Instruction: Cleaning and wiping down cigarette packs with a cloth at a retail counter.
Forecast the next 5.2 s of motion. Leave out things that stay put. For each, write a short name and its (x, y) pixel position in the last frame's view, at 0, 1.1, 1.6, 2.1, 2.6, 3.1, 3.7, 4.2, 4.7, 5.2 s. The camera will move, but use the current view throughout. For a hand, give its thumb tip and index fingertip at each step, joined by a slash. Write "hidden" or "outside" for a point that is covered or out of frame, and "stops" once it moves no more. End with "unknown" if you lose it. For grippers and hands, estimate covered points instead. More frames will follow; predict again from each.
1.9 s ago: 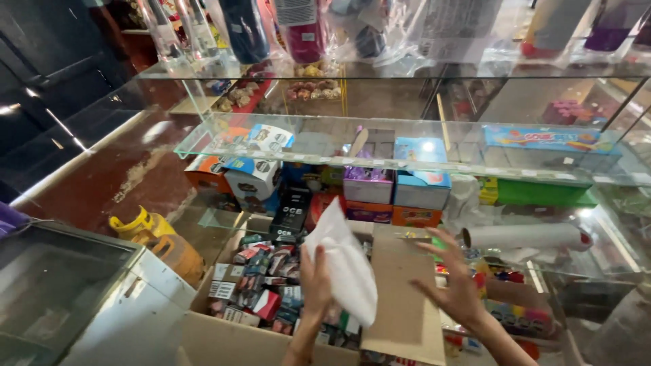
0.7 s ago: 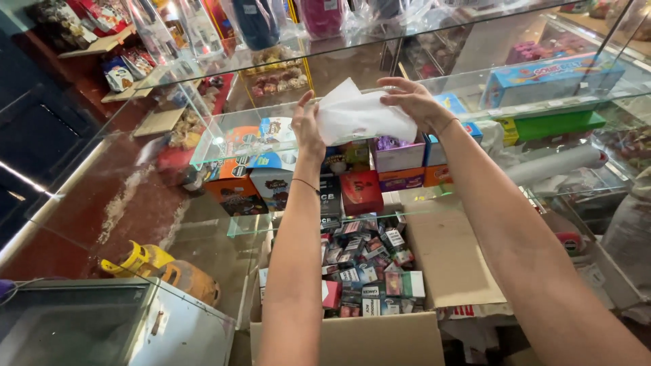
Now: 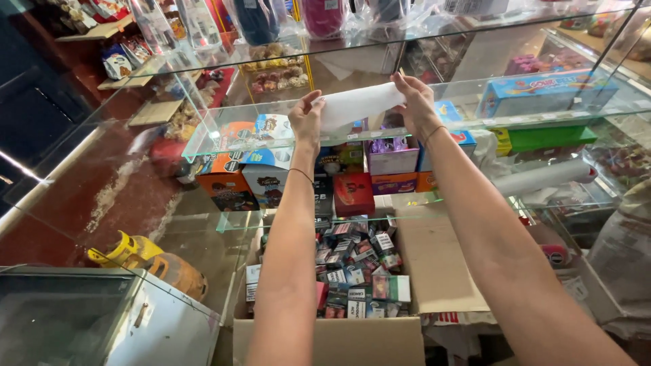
white wiping cloth: (359, 104) (359, 105) (360, 104) (358, 105) (356, 107) (360, 107) (360, 108) (362, 112) (356, 104) (328, 118)
left hand: (324, 99)/(320, 90) (324, 105)/(317, 93) (322, 107)/(322, 100) (327, 102)/(325, 95) (330, 101)/(323, 91) (329, 102)/(323, 97) (327, 100)/(323, 97) (346, 107)/(332, 101) (337, 105)/(332, 100) (331, 107)/(332, 104)
right hand: (392, 74)/(394, 73) (389, 106)/(395, 75) (385, 102)/(390, 79) (378, 99)/(386, 80) (379, 97)/(384, 84) (380, 97)/(386, 86) (383, 95)/(389, 89) (381, 104)/(389, 87) (390, 88)/(397, 83) (322, 109)/(351, 80)

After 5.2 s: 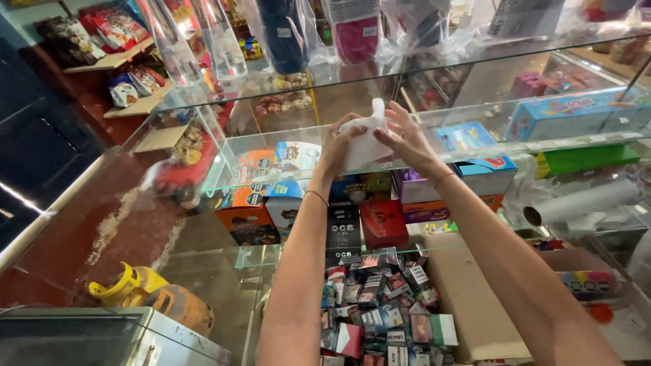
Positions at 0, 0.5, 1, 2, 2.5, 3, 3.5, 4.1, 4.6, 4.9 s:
white wiping cloth: (366, 140) (375, 144) (377, 142) (544, 274) (548, 239) (516, 244) (520, 244) (536, 244) (552, 234) (535, 244)
green and white cigarette pack: (433, 328) (433, 328) (433, 328) (435, 315) (455, 253) (491, 220) (494, 223) (497, 233) (521, 245) (506, 247)
left hand: (370, 128)/(370, 125) (383, 135)/(372, 124) (378, 131)/(370, 117) (434, 313)/(432, 309) (434, 240)/(460, 232) (478, 222)/(498, 212) (483, 227)/(506, 215) (481, 231)/(493, 217) (548, 264)/(518, 225) (541, 255)/(500, 221)
right hand: (364, 131)/(388, 100) (378, 134)/(379, 130) (376, 135)/(387, 133) (543, 305)/(544, 261) (563, 259)/(550, 230) (519, 274)/(513, 242) (529, 273)/(523, 244) (548, 261)/(548, 229) (564, 257)/(552, 228) (558, 269)/(540, 238)

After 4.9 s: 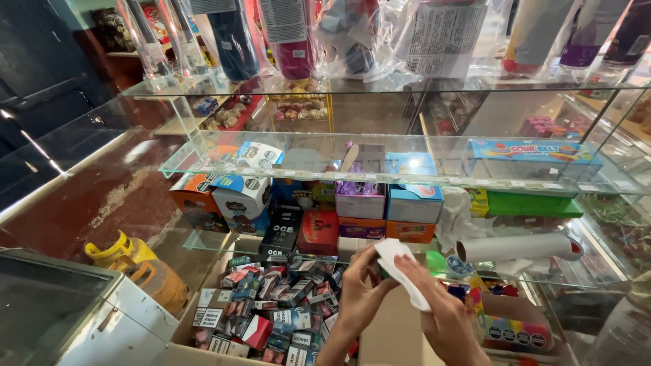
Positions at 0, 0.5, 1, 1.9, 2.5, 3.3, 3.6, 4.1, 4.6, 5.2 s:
white wiping cloth: (401, 267) (429, 283) (387, 259) (408, 265) (405, 268) (469, 279) (592, 166) (569, 149) (557, 139) (434, 154)
green and white cigarette pack: (382, 266) (378, 269) (374, 262) (368, 251) (369, 250) (452, 236) (604, 119) (630, 111) (590, 112) (582, 126)
left hand: (403, 278)/(384, 242) (386, 263)/(371, 254) (368, 265)/(391, 255) (342, 248)/(366, 232) (348, 252)/(373, 236) (389, 249)/(407, 234) (342, 276)/(365, 278) (331, 296)/(355, 301) (325, 287)/(334, 296) (319, 301)/(324, 280)
right hand: (417, 296)/(402, 262) (440, 302)/(439, 269) (380, 294)/(375, 259) (415, 290)/(418, 257) (420, 305)/(400, 270) (449, 246)/(463, 227) (586, 124)/(634, 118) (569, 120)/(629, 105) (549, 111)/(578, 117) (449, 167)/(434, 156)

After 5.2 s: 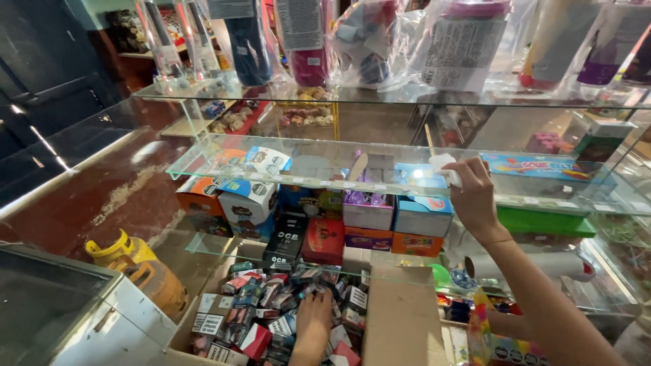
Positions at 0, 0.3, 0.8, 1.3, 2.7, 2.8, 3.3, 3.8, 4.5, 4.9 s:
white wiping cloth: (446, 168) (448, 173) (368, 223) (304, 257) (309, 236) (308, 241) (300, 240) (314, 238) (332, 244) (317, 225)
red and white cigarette pack: (317, 293) (327, 282) (322, 261) (293, 231) (310, 201) (308, 198) (302, 201) (313, 203) (303, 208) (304, 209)
left hand: (322, 312)/(328, 290) (325, 287)/(324, 275) (314, 248)/(327, 239) (276, 230)/(303, 214) (292, 192)/(311, 186) (290, 185)/(307, 179) (285, 193)/(301, 188) (300, 195)/(317, 197) (299, 191)/(299, 189) (293, 193)/(324, 199)
right hand: (461, 182)/(447, 169) (452, 172)/(447, 169) (386, 237)/(371, 214) (305, 281)/(291, 256) (313, 261)/(304, 229) (313, 266)/(306, 233) (311, 271)/(293, 236) (320, 258)/(316, 228) (333, 264)/(341, 234) (310, 252)/(304, 219)

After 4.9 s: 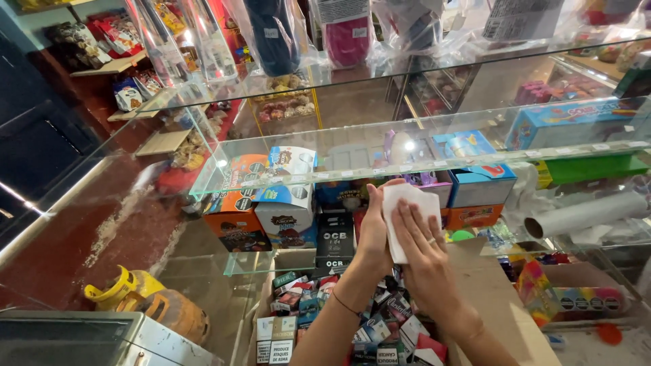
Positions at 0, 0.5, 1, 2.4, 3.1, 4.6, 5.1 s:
white wiping cloth: (410, 216) (415, 210) (436, 232) (425, 227) (455, 262) (439, 149) (441, 145)
red and white cigarette pack: (382, 201) (385, 202) (382, 206) (392, 207) (406, 210) (317, 124) (287, 123)
left hand: (368, 186)/(404, 185) (372, 185)/(393, 185) (354, 181)/(371, 174) (354, 190)/(376, 184) (364, 194)/(383, 185) (314, 135)/(310, 118) (278, 130)/(279, 110)
right hand: (405, 247)/(396, 212) (417, 238)/(399, 204) (433, 260)/(442, 223) (430, 258)/(426, 218) (439, 236)/(456, 196) (422, 118)/(428, 116) (432, 117)/(437, 131)

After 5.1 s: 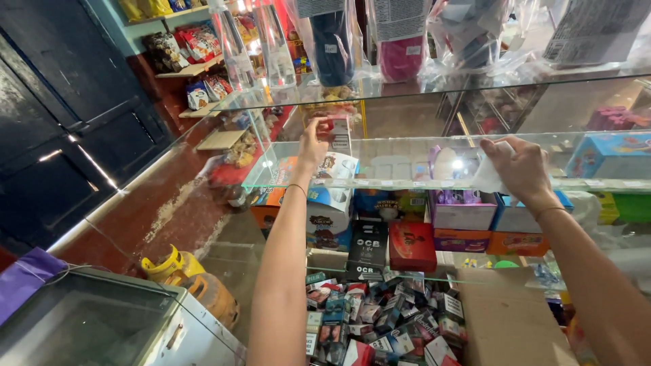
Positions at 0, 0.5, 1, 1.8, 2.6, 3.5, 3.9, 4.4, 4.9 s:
white wiping cloth: (490, 170) (490, 171) (489, 169) (494, 170) (493, 169) (492, 172) (496, 175) (502, 169) (465, 229)
dark cigarette pack: hidden hidden hidden hidden hidden hidden (395, 296) (434, 284) (432, 211)
left hand: (327, 140)/(330, 122) (326, 135)/(325, 128) (336, 141)/(339, 136) (337, 140)/(340, 137) (324, 137)/(340, 108) (352, 139)/(354, 125) (396, 318)/(404, 291) (433, 281)/(431, 282) (449, 198)/(440, 190)
right hand: (483, 141)/(488, 156) (483, 141)/(485, 156) (482, 140)/(486, 161) (483, 139)/(486, 157) (482, 142)/(484, 154) (481, 143)/(484, 155) (486, 146)/(488, 161) (503, 144)/(499, 152) (466, 225)/(458, 209)

